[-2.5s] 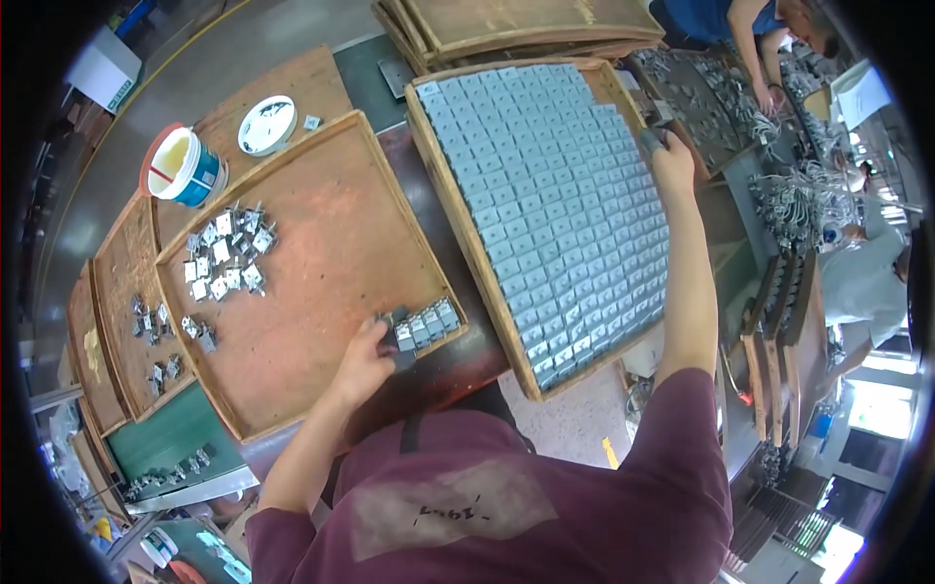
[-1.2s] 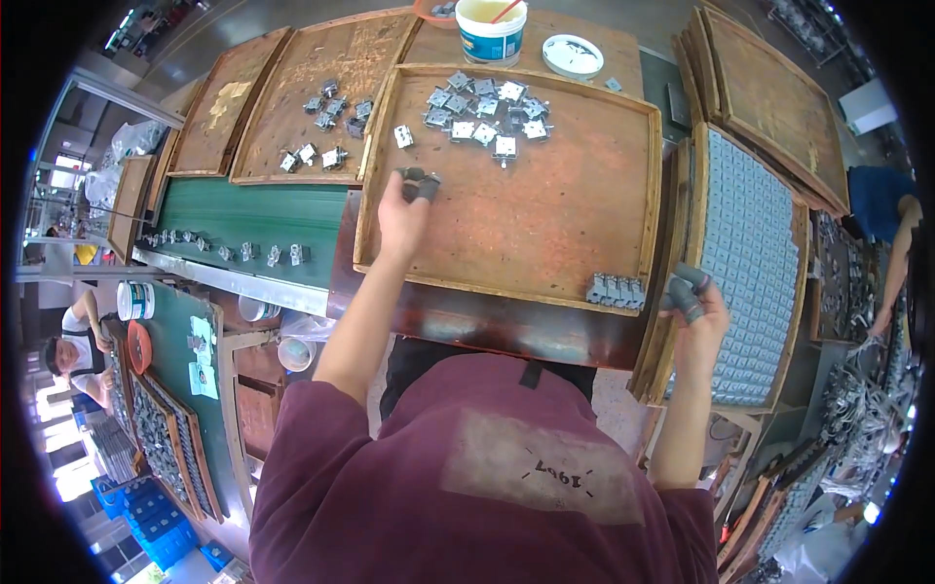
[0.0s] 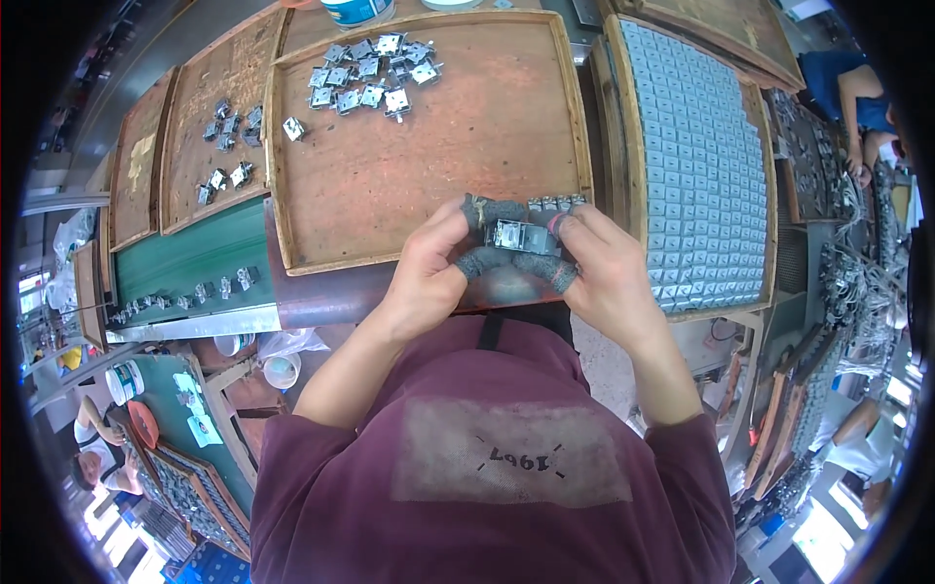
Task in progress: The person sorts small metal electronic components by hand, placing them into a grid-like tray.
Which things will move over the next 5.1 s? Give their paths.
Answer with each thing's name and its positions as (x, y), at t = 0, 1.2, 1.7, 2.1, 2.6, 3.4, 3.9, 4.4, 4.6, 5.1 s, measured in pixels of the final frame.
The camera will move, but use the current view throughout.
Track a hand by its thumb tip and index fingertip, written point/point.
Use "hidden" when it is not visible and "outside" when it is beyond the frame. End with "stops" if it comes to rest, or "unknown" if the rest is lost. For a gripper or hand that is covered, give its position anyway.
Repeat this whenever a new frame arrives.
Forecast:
open metal mechanism: (507, 234) (542, 246) (503, 227) (520, 221) stops
grey square cover: (541, 239) (554, 250) (504, 216) (520, 213) stops
open metal mechanism: hidden hidden hidden hidden (264, 275) (402, 170) (438, 198) (525, 242) (525, 231) (501, 220)
grey square cover: hidden hidden (766, 165) (751, 159) (726, 150) (583, 211) (555, 213) (569, 258) (582, 255) (594, 256)
left hand: (491, 259)/(512, 217) (545, 282)/(552, 216) (486, 245)/(506, 207) (481, 240)/(494, 192) (265, 273)/(254, 272) (412, 186)/(432, 159) (474, 223)/(483, 184) (531, 264)/(541, 218) (533, 253)/(539, 208) (522, 242)/(518, 202)
right hand: (549, 257)/(552, 227) (528, 276)/(542, 247) (765, 160)/(764, 162) (762, 146)/(768, 147) (730, 153)/(727, 136) (602, 242)/(611, 224) (581, 253)/(594, 222) (580, 273)/(599, 250) (582, 272)/(605, 247) (581, 271)/(602, 239)

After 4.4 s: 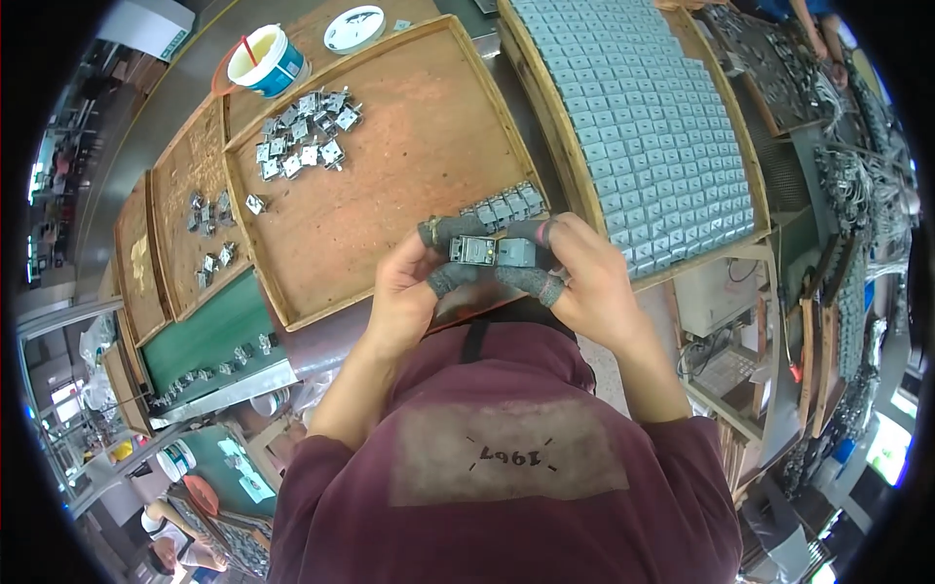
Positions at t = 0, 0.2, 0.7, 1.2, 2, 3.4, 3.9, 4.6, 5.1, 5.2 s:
open metal mechanism: (472, 250) (469, 239) (438, 237) (461, 249) (487, 256) (450, 231) stops
grey square cover: (516, 253) (526, 246) (537, 243) (506, 254) (506, 262) (450, 228) stops
grey square cover: hidden hidden hidden hidden hidden hidden (697, 74) (691, 71) (669, 71) (633, 98)
left hand: (469, 273)/(467, 226) (468, 262)/(462, 216) (447, 257)/(440, 218) (452, 270)/(453, 230) (499, 286)/(480, 215) (382, 272)/(371, 229) (269, 369)/(251, 366) (260, 371)/(233, 372) (368, 234)/(357, 201) (456, 208)/(469, 173)
right hand: (524, 265)/(535, 237) (523, 264)/(539, 232) (520, 264)/(534, 225) (503, 271)/(510, 235) (491, 279)/(501, 242) (708, 61)/(713, 53) (701, 68)/(698, 70) (699, 65)/(701, 67) (683, 66)/(670, 70) (644, 82)/(630, 93)

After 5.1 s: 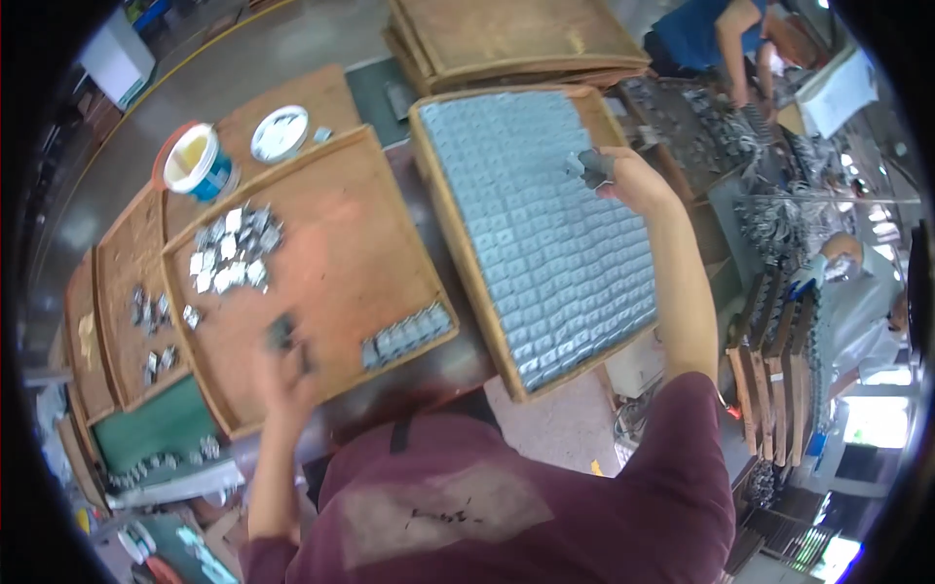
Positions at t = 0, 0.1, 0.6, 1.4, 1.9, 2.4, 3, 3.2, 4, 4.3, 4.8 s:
open metal mechanism: hidden hidden hidden (206, 436) (229, 397) (346, 395) (383, 405) (394, 397) (360, 359) stops
grey square cover: (579, 166) (539, 205) (388, 368) (365, 371) (354, 376) (367, 390) (397, 404) (408, 397) (359, 355) stops
left hand: (298, 351)/(286, 322) (375, 331)/(383, 302) (371, 387)/(368, 373) (207, 439)/(195, 435) (224, 416)/(212, 392) (341, 422)/(330, 384) (399, 429)/(364, 376) (401, 422)/(377, 374) (328, 390)/(326, 340) (217, 427)/(203, 415) (189, 433)/(191, 427)
right hand: (592, 162)/(578, 168) (549, 193)/(536, 204) (393, 339)/(388, 334) (365, 378)/(360, 361) (347, 393)/(340, 358) (378, 399)/(360, 381) (374, 433)/(381, 396) (392, 420)/(396, 383) (627, 161)/(633, 158) (635, 143)/(637, 135) (610, 163)/(606, 148)

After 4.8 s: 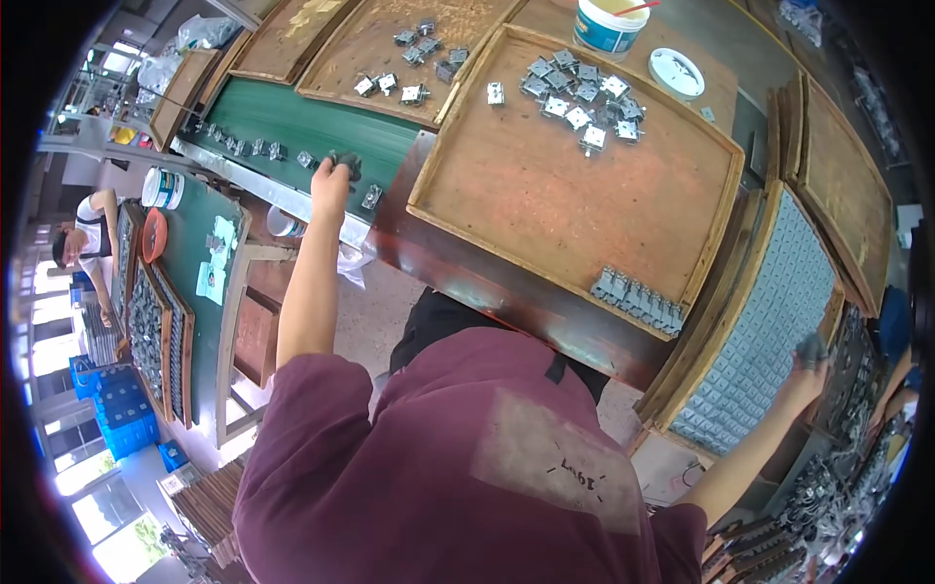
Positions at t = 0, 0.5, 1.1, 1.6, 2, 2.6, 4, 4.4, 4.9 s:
open metal mechanism: (343, 165) (579, 223) (640, 319) (635, 305) (645, 314) (655, 341) (656, 321) (649, 329) (586, 254)
grey square cover: (808, 350) (692, 313) (648, 329) (646, 315) (651, 326) (660, 359) (661, 329) (651, 342) (586, 259)
left hand: (350, 163)/(354, 162) (560, 233)/(574, 205) (582, 316)/(639, 297) (590, 315)/(638, 283) (623, 340)/(662, 284) (626, 370)/(668, 318) (622, 327)/(653, 300) (619, 358)/(652, 317) (558, 266)/(585, 233)
right hand: (814, 350)/(819, 339) (688, 314)/(703, 291) (637, 336)/(657, 322) (640, 332)/(653, 315) (624, 335)/(648, 308) (614, 372)/(631, 346) (640, 343)/(654, 335) (618, 347)/(631, 331) (777, 356)/(783, 350)

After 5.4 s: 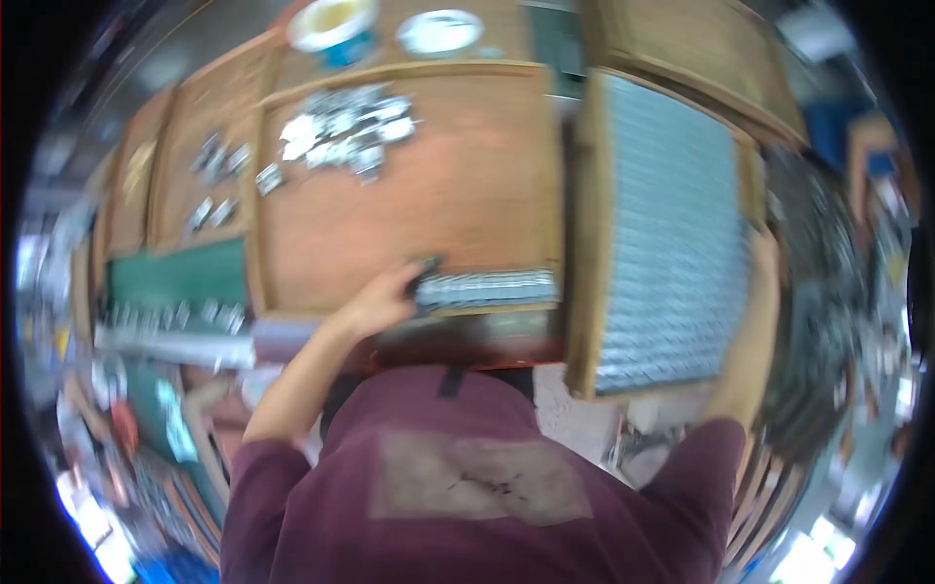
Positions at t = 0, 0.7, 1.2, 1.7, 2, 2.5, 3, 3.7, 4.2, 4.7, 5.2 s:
open metal mechanism: hidden (204, 299) (338, 348) (441, 370) (459, 347) (475, 331) (496, 356) (400, 305) (410, 298) stops
grey square cover: hidden (649, 251) (425, 352) (467, 372) (474, 352) (486, 337) (508, 359) (399, 300) (410, 293) stops
grey square cover: hidden hidden hidden hidden hidden hidden hidden hidden (747, 237) (613, 256) (545, 276)
left hand: (404, 309)/(431, 268) (219, 298)/(215, 289) (368, 343)/(366, 290) (440, 367)/(459, 326) (455, 348)/(472, 308) (462, 349)/(477, 289) (502, 373)/(511, 319) (379, 316)/(403, 283) (223, 298)/(213, 292) (241, 328)/(240, 308) (237, 314)/(235, 298)
right hand: (747, 220)/(748, 223) (654, 243)/(656, 223) (445, 352)/(457, 315) (492, 365)/(497, 342) (494, 343)/(498, 322) (491, 340)/(500, 311) (481, 371)/(488, 335) (736, 227)/(743, 226) (746, 236)/(747, 222) (607, 255)/(607, 235) (533, 274)/(535, 253)

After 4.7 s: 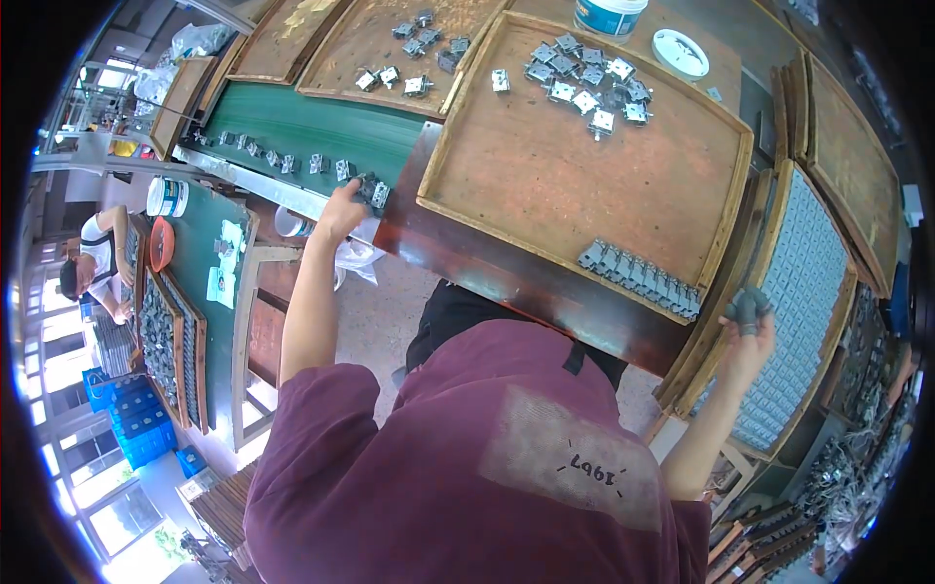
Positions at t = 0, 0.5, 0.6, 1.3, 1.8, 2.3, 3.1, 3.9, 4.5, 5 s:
open metal mechanism: (365, 187) (372, 188) (359, 166) (619, 283) (637, 283) (637, 323) (542, 247) (572, 252) hidden hidden
grey square cover: (742, 308) (697, 297) (692, 289) (641, 304) (648, 294) (647, 332) (545, 244) (574, 248) hidden hidden
open metal mechanism: (345, 171) (345, 171) (345, 171) (345, 171) (345, 171) (345, 171) (345, 171) (391, 144) (586, 229) (607, 289)
grey square cover: hidden hidden hidden hidden hidden hidden hidden (757, 314) (667, 290) (636, 306)
open metal mechanism: (380, 194) (401, 205) stops
left hand: (361, 205)/(367, 187) (368, 188)/(371, 174) (369, 180)/(371, 161) (609, 296)/(637, 260) (625, 309)/(656, 266) (638, 348)/(669, 302) (533, 246)/(561, 236) (386, 164)/(387, 141) (587, 245)/(590, 208) (589, 298)/(627, 272)
right hand: (748, 304)/(752, 289) (703, 289)/(707, 273) (702, 284)/(705, 270) (644, 316)/(673, 301) (651, 309)/(667, 294) (637, 335)/(656, 317) (812, 359)/(813, 362) (758, 314)/(764, 299) (659, 299)/(673, 272) (640, 323)/(659, 305)

